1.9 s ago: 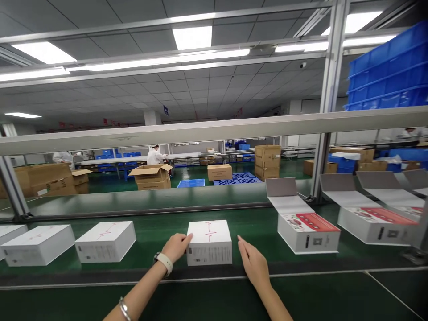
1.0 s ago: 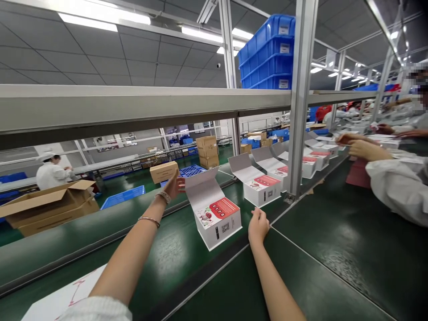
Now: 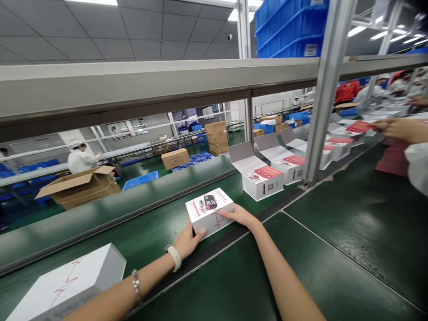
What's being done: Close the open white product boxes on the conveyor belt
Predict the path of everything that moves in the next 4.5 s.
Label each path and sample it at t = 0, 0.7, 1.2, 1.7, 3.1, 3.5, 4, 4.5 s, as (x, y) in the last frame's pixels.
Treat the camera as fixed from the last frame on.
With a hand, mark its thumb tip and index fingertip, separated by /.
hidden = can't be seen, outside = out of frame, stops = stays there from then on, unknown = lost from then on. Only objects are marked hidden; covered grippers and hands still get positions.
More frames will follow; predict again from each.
white product box: (210, 212) (176, 233) (13, 320) stops
white product box: (261, 180) (261, 180) (261, 180) (241, 189) (157, 240) (117, 275) (131, 259) (76, 275)
white product box: (289, 167) (289, 167) (289, 167) (289, 167) (289, 167) (289, 167) (289, 167) (218, 204)
left hand: (201, 228)/(195, 216) (152, 226)/(152, 239) (203, 163)/(203, 169) (199, 156)/(212, 161) (159, 258)/(157, 240) (120, 262)/(116, 279) (122, 242)/(116, 252) unknown
right hand: (220, 212)/(218, 204) (200, 210)/(203, 221) (271, 191)/(269, 187) (255, 186)/(264, 180) (185, 241)/(193, 228) (165, 240)/(179, 244) (182, 228)/(183, 227) (213, 209)/(241, 193)

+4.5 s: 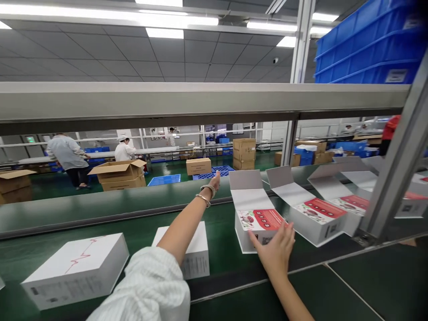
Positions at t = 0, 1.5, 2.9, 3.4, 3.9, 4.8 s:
white product box: (259, 227) (223, 238) (60, 272) stops
white product box: (318, 218) (318, 218) (286, 225) (270, 231) (241, 235) (150, 248)
white product box: (353, 212) (353, 212) (353, 212) (353, 212) (353, 212) (282, 217)
right hand: (252, 231)/(288, 222) (240, 237)/(241, 235) (330, 234)/(312, 229) (330, 234)/(312, 238) (261, 238)/(264, 246) (283, 227)/(296, 219)

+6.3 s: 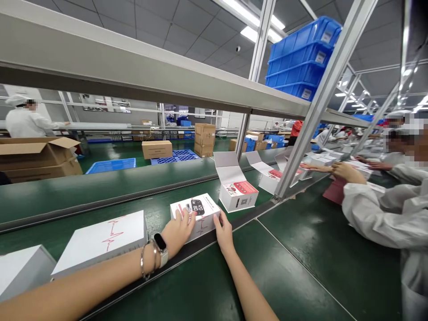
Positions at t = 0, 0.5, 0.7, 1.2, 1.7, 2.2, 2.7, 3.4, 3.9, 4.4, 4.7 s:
white product box: (196, 217) (187, 222) (187, 221) (188, 223) (187, 221) (190, 225) (196, 219) (189, 209) (202, 208) (194, 208) (209, 201)
left hand: (184, 230)/(195, 214) (176, 236)/(167, 220) (176, 233)/(162, 220) (173, 241)/(167, 241) (167, 227)/(160, 241) (161, 222)/(159, 221) (170, 180)/(170, 185) (157, 170)/(152, 178) (156, 228)/(167, 221) (166, 233)/(167, 212) (179, 227)/(173, 214)
right hand: (217, 215)/(218, 206) (207, 217)/(210, 206) (206, 216)/(209, 205) (207, 224)/(209, 218) (204, 210)/(208, 214) (203, 204)/(208, 207) (212, 194)/(209, 192) (189, 206)/(190, 194) (208, 192)/(201, 184) (199, 222)/(189, 197) (206, 218)/(198, 199)

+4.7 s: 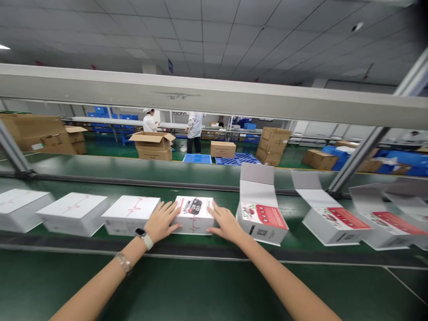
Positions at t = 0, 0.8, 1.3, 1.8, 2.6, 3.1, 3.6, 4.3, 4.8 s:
white product box: (194, 215) (218, 219) (223, 220) (252, 213) stops
white product box: (262, 219) (262, 219) (262, 219) (262, 219) (257, 216) (252, 214) (247, 216) (227, 218) (227, 218)
white product box: (336, 224) (336, 224) (336, 224) (336, 224) (336, 224) (336, 224) (336, 224) (338, 218) (349, 216)
left hand: (180, 225)/(181, 211) (186, 217)/(183, 214) (192, 202)/(181, 213) unknown
right hand: (209, 230)/(207, 208) (216, 230)/(215, 221) (211, 207)/(215, 218) (295, 169)/(277, 172) (291, 229)/(281, 204) (294, 227)/(286, 200) unknown

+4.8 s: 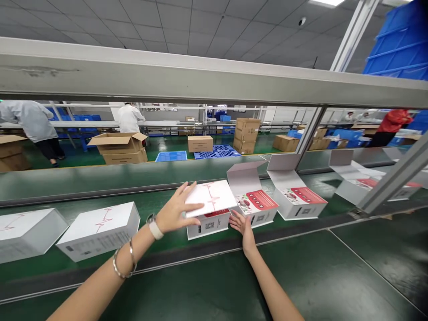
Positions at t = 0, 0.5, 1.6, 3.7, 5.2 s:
white product box: (209, 210) (208, 214) (192, 214) stops
white product box: (255, 205) (255, 205) (256, 206) (268, 204) (268, 204)
white product box: (299, 201) (299, 201) (299, 201) (314, 193) (323, 192)
left hand: (197, 221)/(203, 206) (196, 229)/(194, 208) unknown
right hand: (249, 214)/(232, 209) (225, 226)/(224, 212) (273, 153)/(266, 153) (330, 163)/(319, 163) (335, 184)/(323, 188)

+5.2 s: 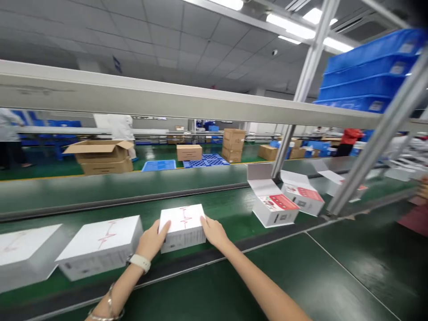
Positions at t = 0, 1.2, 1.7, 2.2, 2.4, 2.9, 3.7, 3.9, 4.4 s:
white product box: (182, 226) (178, 213) stops
white product box: (274, 207) (274, 207) (274, 207) (249, 208) (250, 203) (242, 210) (191, 220) (187, 228) (191, 224)

